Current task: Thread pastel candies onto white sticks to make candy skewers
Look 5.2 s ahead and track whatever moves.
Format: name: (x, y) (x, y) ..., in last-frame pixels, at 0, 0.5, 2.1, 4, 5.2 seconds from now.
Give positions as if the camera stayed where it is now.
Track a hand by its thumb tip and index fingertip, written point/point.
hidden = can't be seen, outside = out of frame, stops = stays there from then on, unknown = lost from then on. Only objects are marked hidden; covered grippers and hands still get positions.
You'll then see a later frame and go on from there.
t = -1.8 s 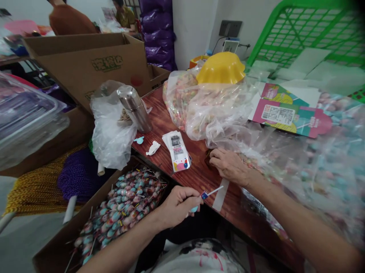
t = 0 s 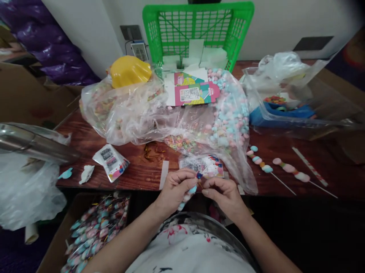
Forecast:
wrapped candy skewer: (189, 193) (196, 193) (187, 217) hidden hidden
blue and pink candy skewer: (262, 164) (262, 164) (262, 164) (262, 164) (287, 177)
left hand: (200, 181)/(198, 183) (206, 181)/(208, 187) (209, 239)/(201, 229) unknown
right hand: (202, 190)/(205, 191) (214, 183)/(201, 180) (212, 228)/(209, 230) (293, 173)/(289, 176) (309, 197)/(295, 193)

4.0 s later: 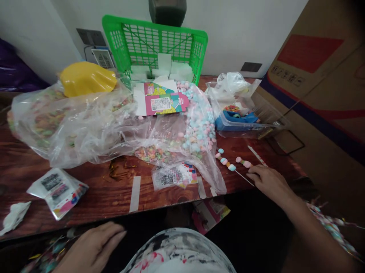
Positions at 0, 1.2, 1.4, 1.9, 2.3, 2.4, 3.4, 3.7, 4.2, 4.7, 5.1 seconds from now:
blue and pink candy skewer: (228, 164) (253, 173) (238, 176) (205, 187) (182, 191) (184, 190) (213, 184) (211, 184) (209, 186) (198, 179) (202, 175)
blue marshmallow: (221, 151) (226, 156) (210, 163) (192, 177) (181, 174) (180, 175) (202, 171) (199, 171) (195, 174) (184, 175) (189, 171)
printed clear candy wrapper: hidden hidden hidden hidden hidden hidden (183, 174) (180, 175) (178, 176) (174, 179) (175, 179)
right hand: (251, 170)/(249, 173) (261, 189)/(253, 187) (248, 192)/(241, 189) (224, 202)/(217, 195) unknown

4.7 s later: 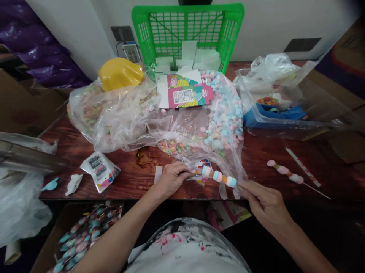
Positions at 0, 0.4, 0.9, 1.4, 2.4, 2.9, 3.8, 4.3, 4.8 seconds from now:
blue and pink candy skewer: (221, 178) (227, 176) (222, 180) (230, 182) (196, 162) (226, 167) (212, 178) (216, 179) (220, 194)
blue marshmallow: (205, 171) (209, 168) (207, 174) (211, 176) (184, 150) (211, 158) (198, 175) hidden hidden
printed clear candy wrapper: (194, 174) (195, 174) (195, 175) (195, 175) (193, 175) (198, 173) (196, 176) (200, 176) (212, 194)
left hand: (192, 173)/(191, 177) (190, 173)/(189, 178) (191, 175)/(189, 178) (190, 175)/(188, 178) (192, 173)/(187, 177) (194, 176)/(189, 176) (197, 179)/(191, 180) (205, 184)/(206, 174) (222, 211)/(218, 197)
right hand: (244, 189)/(233, 185) (247, 188)/(239, 183) (248, 190)/(236, 188) (262, 192)/(247, 187) (207, 174)/(202, 175) (241, 179)/(236, 178) (241, 182)/(229, 183) (248, 191)/(234, 185) (255, 196)/(240, 196)

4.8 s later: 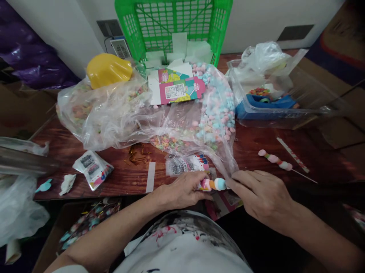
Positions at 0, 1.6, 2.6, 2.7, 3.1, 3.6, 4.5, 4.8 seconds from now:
blue and pink candy skewer: (210, 184) (173, 195) (169, 201) (160, 214) (146, 212) hidden hidden (97, 223)
printed clear candy wrapper: (202, 185) (173, 196) (169, 201) (159, 217) (144, 215) hidden hidden (97, 223)
left hand: (212, 201)/(209, 188) (182, 177)/(181, 184) (172, 190)/(171, 199) (168, 194)/(169, 200) (159, 188)/(162, 198) (163, 204)/(160, 213) (99, 205)/(105, 217) (100, 203)/(109, 211)
right hand: (241, 184)/(228, 186) (188, 172)/(185, 180) unknown

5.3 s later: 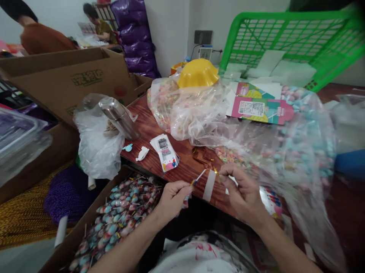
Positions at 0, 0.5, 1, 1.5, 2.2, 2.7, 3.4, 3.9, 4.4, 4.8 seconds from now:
blue and pink candy skewer: (186, 199) (239, 205) (257, 225) (281, 254) (277, 267) (290, 208) (249, 204) (171, 213) hidden hidden
printed clear candy wrapper: (186, 199) (239, 205) (255, 225) (276, 255) (274, 265) (290, 208) (249, 204) (174, 212) hidden hidden
clear plastic bag of marshmallows: (288, 148) (288, 148) (288, 148) (288, 148) (288, 148) (288, 148) (288, 148) (288, 148) (288, 148) (297, 142)
gold twist tie: (214, 170) (242, 187) (284, 211) (309, 252) hidden hidden (258, 201) (181, 214) hidden hidden
left hand: (194, 187)/(193, 197) (248, 196)/(240, 208) (289, 217)/(276, 229) (319, 265)/(299, 266) outside (301, 255)/(295, 246) (254, 210)/(264, 204) (170, 213)/(178, 213) (207, 198)/(212, 193) (358, 200)/(353, 204)
right hand: (223, 177)/(219, 180) (258, 199)/(247, 191) (285, 223)/(279, 224) (333, 269)/(315, 271) outside (314, 213)/(306, 219) (256, 203)/(256, 209) (227, 238)/(217, 243) (341, 215)/(330, 194) (312, 213)/(300, 196)

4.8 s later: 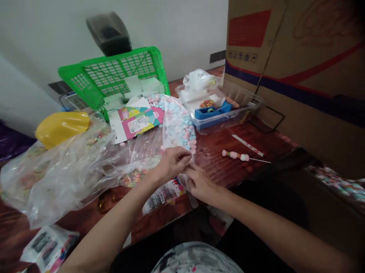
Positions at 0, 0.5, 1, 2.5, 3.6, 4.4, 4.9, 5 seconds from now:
pink candy skewer: (236, 155) (236, 155) (236, 155) (236, 155) (220, 159) (172, 206) (171, 211) (171, 211)
clear plastic bag of marshmallows: (171, 135) (169, 134) (168, 133) (167, 139) (169, 142) stops
pink marshmallow: hidden hidden hidden hidden (159, 179) (140, 210) (145, 208) (146, 207)
left hand: (188, 159)/(191, 161) (188, 150)/(192, 148) (177, 144)/(184, 141) (184, 155)/(186, 155) (161, 183)/(162, 175) (140, 212)/(146, 202) (144, 210)/(151, 197) (147, 211)/(153, 198)
right hand: (190, 180)/(179, 176) (169, 185)/(168, 188) (175, 187)/(175, 190) (205, 157)/(199, 154) (241, 168)/(234, 167) (198, 215)/(179, 212) (192, 222)/(179, 217) (189, 225)/(179, 220)

